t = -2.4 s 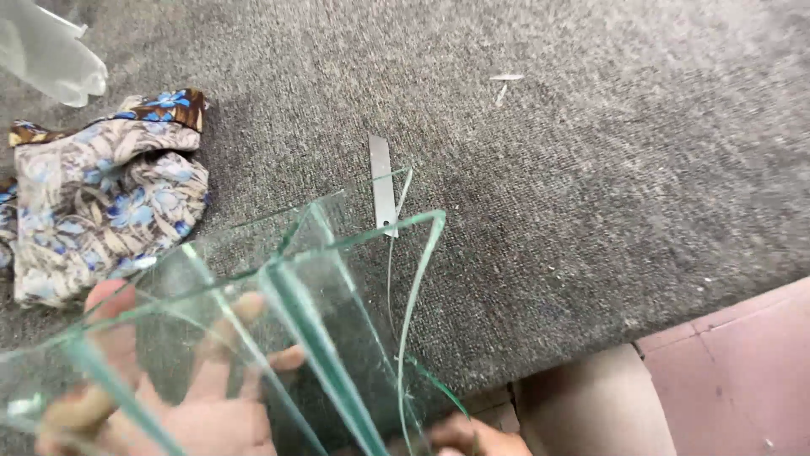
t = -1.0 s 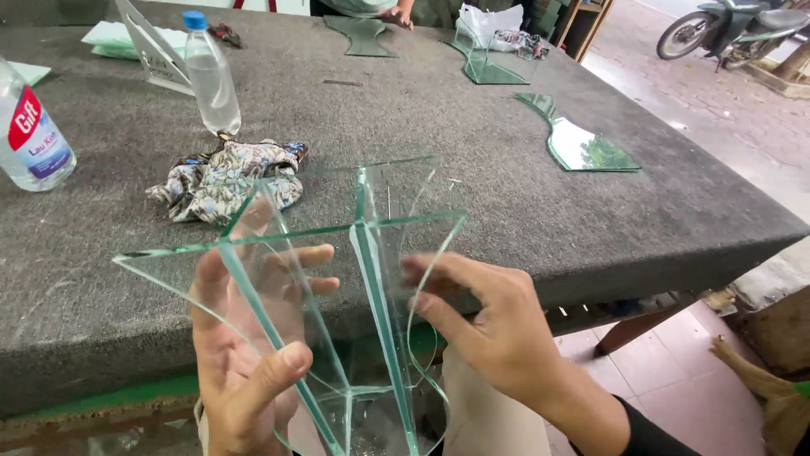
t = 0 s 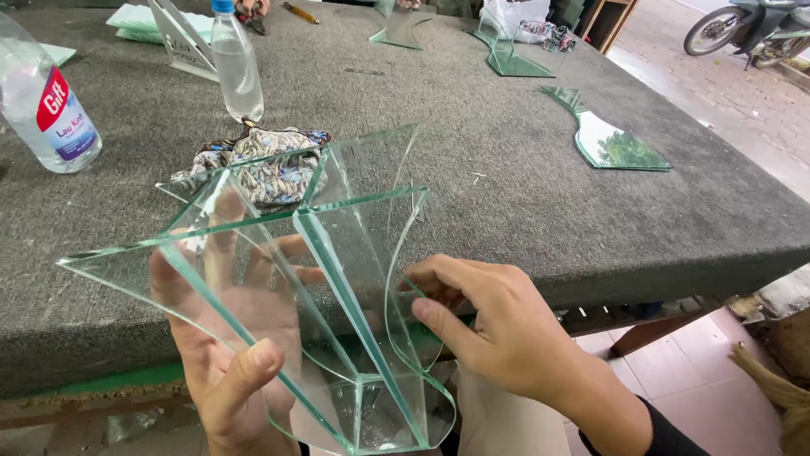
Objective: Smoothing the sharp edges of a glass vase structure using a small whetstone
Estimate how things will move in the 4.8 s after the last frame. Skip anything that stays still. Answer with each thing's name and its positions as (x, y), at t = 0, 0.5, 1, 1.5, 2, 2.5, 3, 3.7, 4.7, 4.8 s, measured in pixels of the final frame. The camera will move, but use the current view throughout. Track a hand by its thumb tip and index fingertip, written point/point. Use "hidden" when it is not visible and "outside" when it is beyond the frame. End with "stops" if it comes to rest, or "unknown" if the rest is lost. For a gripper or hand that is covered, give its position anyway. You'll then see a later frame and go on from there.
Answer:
clear glass vase: (310, 310) (290, 309) (224, 318) (220, 320) (329, 325) (399, 333) (390, 316) (331, 292) (359, 266) (364, 261)
left hand: (275, 346)/(166, 248) (251, 366)/(130, 257) (162, 397)/(171, 281) (162, 395)/(128, 266) (287, 380)/(183, 284) (285, 317)/(320, 233) (348, 377)/(265, 279) (293, 308)/(213, 212) (331, 223)/(278, 184) (335, 221)/(287, 180)
right hand: (414, 313)/(407, 291) (447, 324)/(421, 272) (466, 369)/(390, 351) (477, 390)/(401, 361) (498, 298)/(508, 225) (485, 239)/(491, 218) (538, 280)/(459, 253) (524, 196)/(493, 194) (415, 198)/(412, 198) (415, 198)/(410, 201)

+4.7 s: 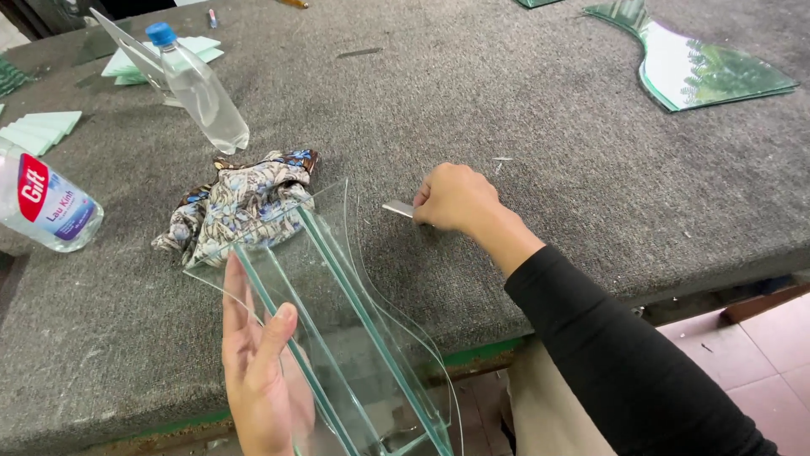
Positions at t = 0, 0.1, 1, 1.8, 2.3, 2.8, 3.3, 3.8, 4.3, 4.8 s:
clear glass vase: (339, 342) (346, 333) (364, 315) (374, 257) (353, 286) (368, 281) (335, 313) (365, 290) (372, 286) (368, 291)
flat metal cutter blade: (408, 210) (406, 214) hidden (408, 211) (423, 206) (423, 241) (414, 274) (409, 286) (407, 277) (401, 275)
left hand: (288, 305)/(230, 257) (296, 298)/(243, 249) (321, 297)/(282, 252) (358, 247)/(309, 226) (304, 275)/(290, 262) (337, 273)/(302, 260) (271, 277)/(296, 267) (351, 275)/(306, 261) (352, 271)/(314, 265) (343, 280)/(309, 271)
right hand: (420, 217)/(417, 217) (419, 216)/(414, 221) (450, 221)/(442, 210) (409, 181)/(426, 197) (416, 188)/(430, 204) (433, 200)/(423, 208) (425, 215)/(434, 228) (414, 224)/(436, 234) (417, 230)/(436, 239) (416, 225)/(423, 228)

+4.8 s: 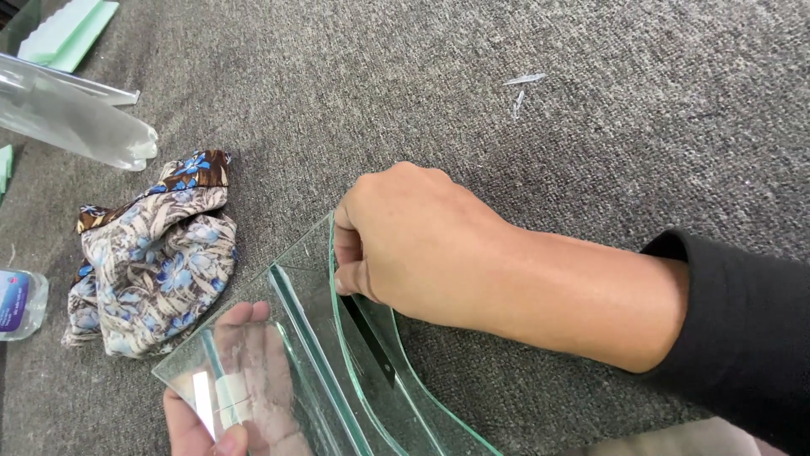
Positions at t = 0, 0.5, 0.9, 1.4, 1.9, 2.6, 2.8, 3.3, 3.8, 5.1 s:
clear glass vase: (306, 393) (305, 390) (305, 402) (302, 399) (308, 401) (314, 401) (314, 398) (309, 409) (309, 411) (310, 416)
flat metal cutter blade: (367, 333) (377, 310) (369, 355) (372, 367) (381, 372) (364, 338) (367, 342) (378, 353) (363, 322) (352, 294)
left hand: (237, 422)/(211, 383) (243, 411)/(219, 380) (252, 418)/(214, 396) (253, 423)/(214, 396) (260, 417)/(215, 400) (261, 413)/(215, 400) (259, 409)/(217, 398) (252, 413)/(212, 402) stops
right hand: (350, 283)/(360, 293) (400, 301)/(378, 241) (379, 357)/(363, 320) (387, 361)/(354, 345) (433, 380)/(362, 331) (419, 335)/(345, 305) (486, 420)/(385, 364) (447, 389)/(373, 329) (380, 332)/(375, 231) (359, 245)/(379, 266)

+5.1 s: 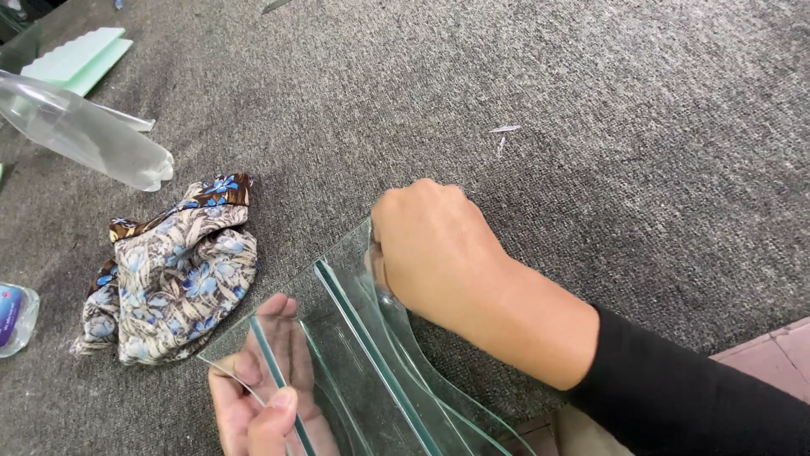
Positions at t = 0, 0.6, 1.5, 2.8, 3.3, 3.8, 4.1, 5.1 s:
clear glass vase: (348, 393) (348, 387) (338, 418) (373, 429) (332, 432) stops
flat metal cutter blade: (383, 289) (405, 281) hidden (525, 304) (495, 303) (482, 328) (509, 386) outside
floral patterned cloth: (172, 270) (172, 270) (172, 270) (172, 270) (172, 270) (172, 270) (172, 270) (146, 392)
left hand: (297, 397)/(255, 383) (295, 394)/(259, 385) (199, 403)/(253, 441) (283, 364)/(252, 362) (233, 353)/(200, 322) unknown
right hand: (385, 251)/(403, 268) (399, 239)/(413, 265) (442, 371)/(449, 367) (606, 261)/(698, 312) (511, 319)/(529, 311) (515, 358)/(522, 319) (545, 392)/(573, 412) outside

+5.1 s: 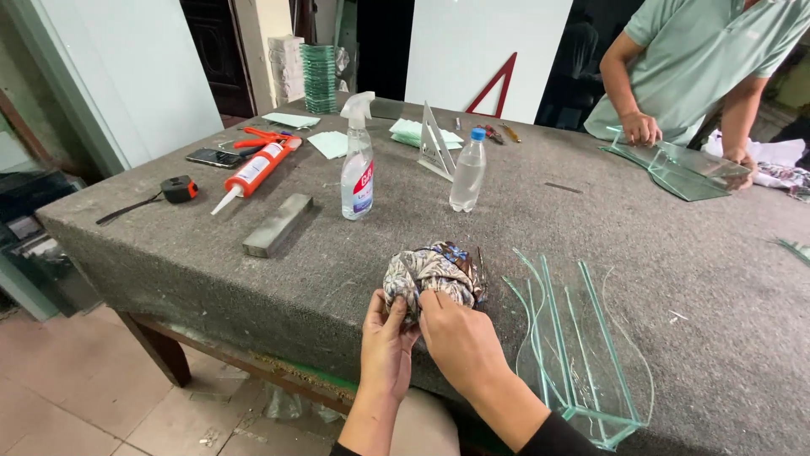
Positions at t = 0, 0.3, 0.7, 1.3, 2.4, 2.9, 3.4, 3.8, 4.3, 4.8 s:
clear glass vase: (576, 345) (576, 345) (576, 345) (576, 345) (576, 345) (576, 345) (576, 345) (575, 341) (591, 343) (599, 347)
flat metal cutter blade: (493, 328) (439, 315) (481, 282) (508, 318) (612, 359) (745, 404) outside outside outside (639, 409)
floral patterned cloth: (430, 279) (442, 291) (431, 290) (419, 255) (387, 242) stops
left hand: (403, 299)/(393, 288) (417, 294)/(411, 303) (411, 298)/(407, 305) (415, 263)/(405, 262) (630, 347)/(597, 357) (627, 285)/(610, 263) (583, 287)/(543, 245) (568, 308)/(543, 273) (578, 323)/(559, 270) (587, 336)/(570, 279)
right hand: (427, 317)/(431, 317) (455, 344)/(460, 349) (499, 307)/(497, 322) (527, 350)/(529, 361) (621, 418)/(624, 389) (725, 429)/(717, 419) outside outside outside (634, 414)/(638, 407)

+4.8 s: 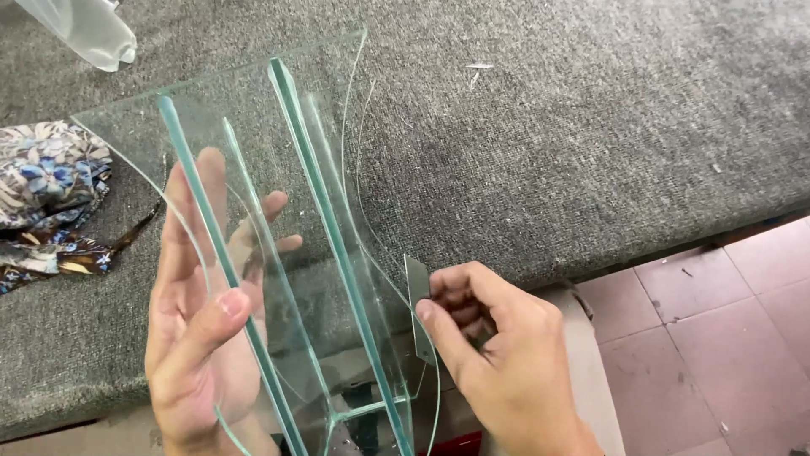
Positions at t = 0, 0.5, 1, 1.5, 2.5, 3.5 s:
clear glass vase: (291, 285) (288, 249) (267, 244) (266, 250) (268, 251) (260, 247)
flat metal cutter blade: (420, 308) (396, 232) (369, 254) stops
left hand: (238, 298)/(179, 172) (240, 309)/(163, 171) (224, 284)/(161, 170) (227, 296)/(162, 182) (225, 300)/(160, 193) (218, 292)/(162, 192)
right hand: (424, 308)/(428, 292) (391, 199)/(402, 219) (374, 246)/(386, 254) (370, 245)/(388, 261) (391, 256)/(390, 268) (387, 260)/(391, 269)

